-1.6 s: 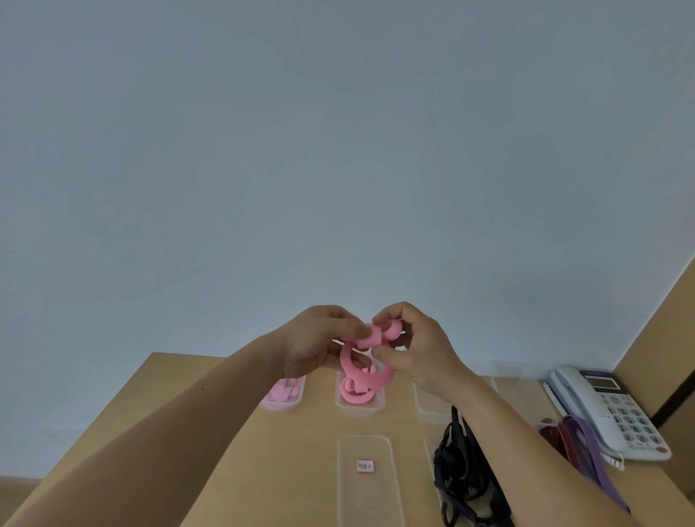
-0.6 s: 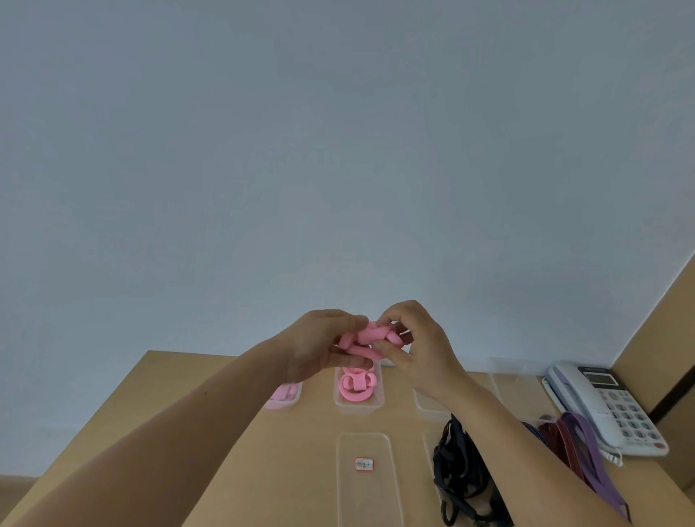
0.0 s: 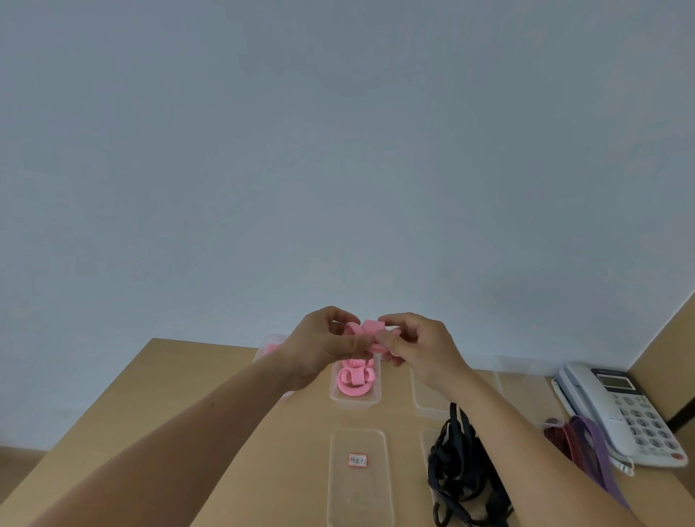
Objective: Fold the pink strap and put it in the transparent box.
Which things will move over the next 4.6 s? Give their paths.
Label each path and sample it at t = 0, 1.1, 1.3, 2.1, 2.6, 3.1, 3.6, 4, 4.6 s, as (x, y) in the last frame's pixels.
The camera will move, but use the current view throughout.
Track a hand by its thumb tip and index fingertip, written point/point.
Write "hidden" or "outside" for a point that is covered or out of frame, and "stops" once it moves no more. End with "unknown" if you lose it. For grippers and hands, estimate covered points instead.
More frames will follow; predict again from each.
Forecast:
pink strap: (371, 335) (353, 359) (349, 359) (354, 373) (359, 383) (360, 391) (356, 399) (355, 399) (356, 392)
left hand: (370, 344)/(357, 329) (357, 343)/(361, 336) (350, 348)/(355, 341) (346, 365)/(347, 362) (357, 374)/(356, 371) (343, 385)/(350, 382) (345, 388)/(350, 389) (343, 389)/(344, 389) (351, 390)/(348, 383)
right hand: (377, 333)/(377, 322) (357, 340)/(352, 350) (357, 344)/(357, 350) (361, 366)/(362, 367) (364, 379)/(360, 369) (367, 379)/(360, 381) (361, 385)/(362, 389) (366, 404)/(366, 401) (358, 388)/(363, 383)

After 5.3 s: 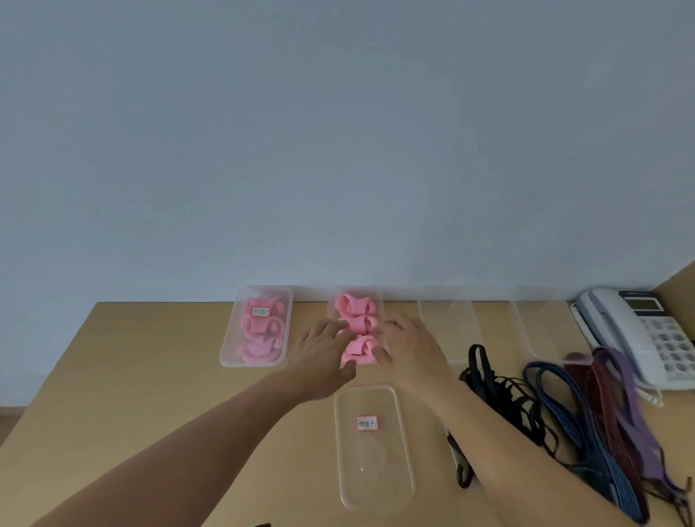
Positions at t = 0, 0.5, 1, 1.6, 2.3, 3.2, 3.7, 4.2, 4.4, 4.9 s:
transparent lid with label: (371, 442) (370, 442) (368, 437) (357, 363) (360, 330) (357, 328) stops
left hand: (353, 359)/(354, 332) (344, 434)/(347, 403) (343, 435)/(339, 409) (321, 348)/(322, 325) (325, 315)/(332, 313) (347, 316)/(348, 288) (365, 320)/(348, 294) stops
right hand: (374, 343)/(373, 323) (377, 440)/(385, 421) (366, 444)/(399, 427) (380, 346)/(389, 362) (378, 306)/(386, 312) (382, 314)/(382, 317) (375, 290)/(377, 308) (380, 321)/(383, 335) (378, 323)/(385, 338) (381, 348)/(384, 361)

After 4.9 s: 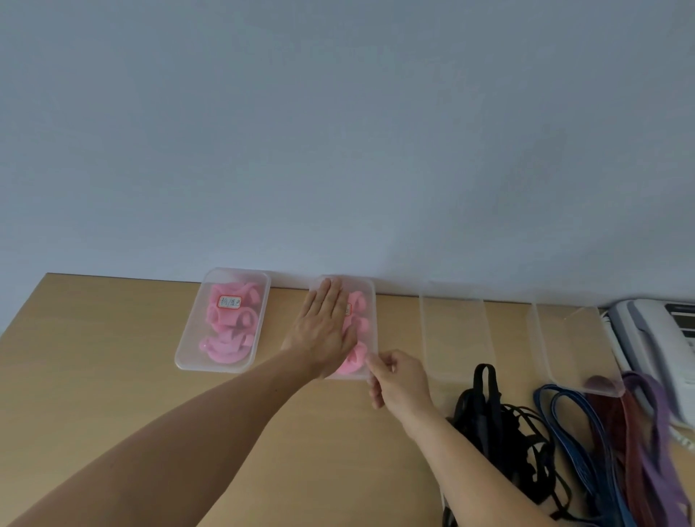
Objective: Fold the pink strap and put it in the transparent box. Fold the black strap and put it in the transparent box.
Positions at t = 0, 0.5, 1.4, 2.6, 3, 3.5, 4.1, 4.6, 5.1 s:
transparent lid with label: (343, 327) (341, 329) (334, 342) (363, 386) stops
black strap with hooks: (502, 437) (502, 437) (502, 437) (475, 420) (478, 430) (544, 414) (540, 378) (545, 357) (540, 371)
left hand: (354, 319)/(341, 285) (340, 335)/(322, 295) (353, 358)/(345, 316) (448, 470)/(458, 445) (477, 446)/(482, 395) (585, 316)/(600, 320) (672, 383)/(653, 361) (634, 361)/(603, 334) (616, 349)/(611, 352)
right hand: (368, 357)/(371, 372) (356, 370)/(369, 378) (373, 365)/(381, 353) (470, 520)/(479, 495) (534, 456)/(510, 449) (675, 416)/(682, 364) outside/(633, 362) (668, 331)/(597, 352) (617, 439)/(546, 405)

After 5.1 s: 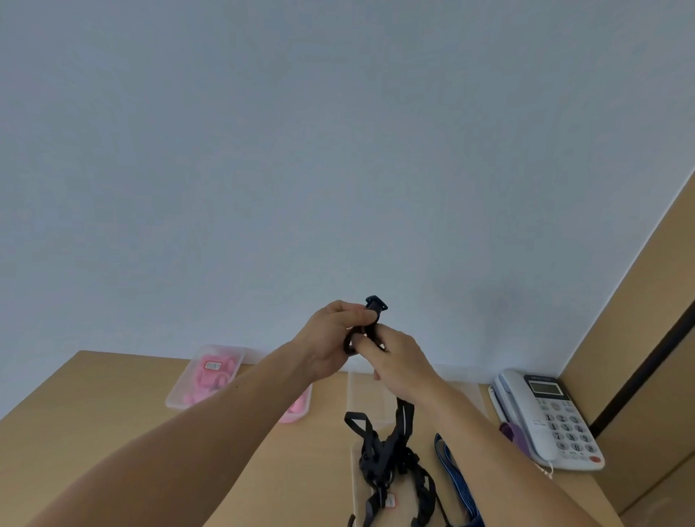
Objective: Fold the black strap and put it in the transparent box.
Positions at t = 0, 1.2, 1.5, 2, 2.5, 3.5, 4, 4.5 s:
black strap with hooks: (386, 369) (380, 386) (377, 381) (376, 375) (380, 379) (369, 349) (389, 369) (378, 357)
left hand: (375, 321)/(367, 318) (357, 320)/(346, 327) (345, 311)/(358, 324) (364, 318)/(364, 321) (360, 327)/(366, 305) (325, 327)/(337, 329) (350, 348)/(366, 347) (343, 324)/(354, 320)
right hand: (354, 333)/(354, 348) (343, 351)/(340, 347) (357, 356)/(346, 354) (353, 356)/(346, 356) (357, 361)/(350, 355) (355, 351)/(369, 338) (357, 331)/(367, 330) (371, 325)/(361, 327)

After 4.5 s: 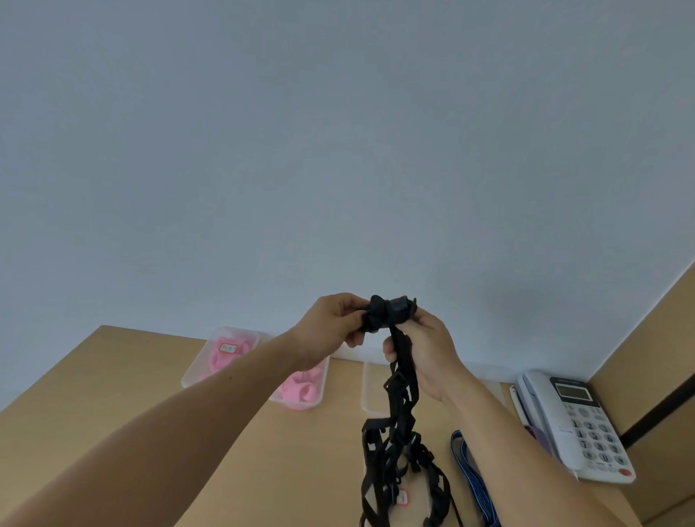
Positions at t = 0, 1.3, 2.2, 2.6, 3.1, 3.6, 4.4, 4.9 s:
black strap with hooks: (399, 353) (391, 344) (393, 343) (390, 342) (400, 348) (400, 347) (377, 316) (400, 312)
left hand: (362, 317)/(374, 313) (371, 323)/(367, 297) (376, 310)/(380, 307) (377, 327)/(380, 300) (387, 320)/(391, 331) (384, 343)/(392, 301) (355, 303)/(366, 286) (390, 307)/(406, 302)
right hand: (392, 319)/(381, 321) (389, 310)/(375, 322) (386, 305)/(379, 330) (394, 301)/(375, 334) (402, 309)/(380, 331) (396, 310)/(382, 329) (377, 360)/(377, 359) (402, 317)/(397, 314)

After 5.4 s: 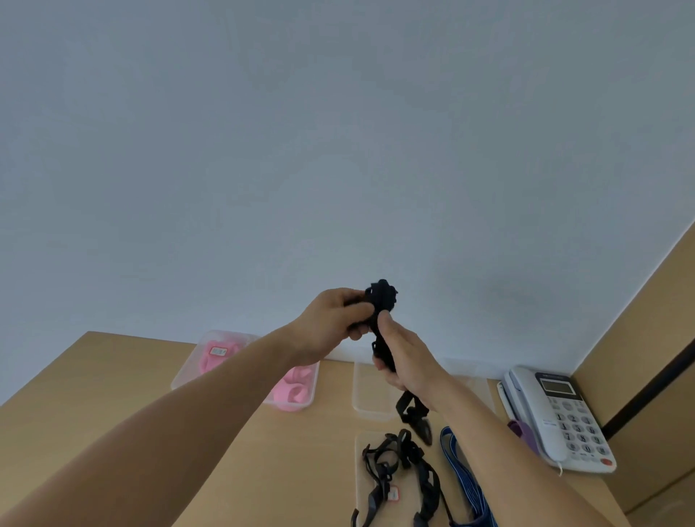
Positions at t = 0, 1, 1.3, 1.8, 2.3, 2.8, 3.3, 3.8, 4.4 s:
black strap with hooks: (380, 309) (393, 310) (389, 308) (386, 317) (380, 310) (379, 315) (376, 335) (338, 316) (338, 334)
left hand: (368, 308)/(377, 314) (375, 303)/(382, 324) (376, 312)/(372, 314) (362, 321)/(374, 306) (367, 317)/(372, 319) (357, 323)/(364, 300) (369, 348)/(379, 326) (340, 320)/(331, 309) (330, 330)/(337, 325)
right hand: (381, 310)/(359, 333) (392, 300)/(380, 320) (390, 302)/(375, 325) (388, 293)/(361, 327) (373, 317)/(363, 329) (380, 305)/(358, 315) (373, 329)/(360, 342) (362, 319)/(363, 325) (359, 318)/(345, 326)

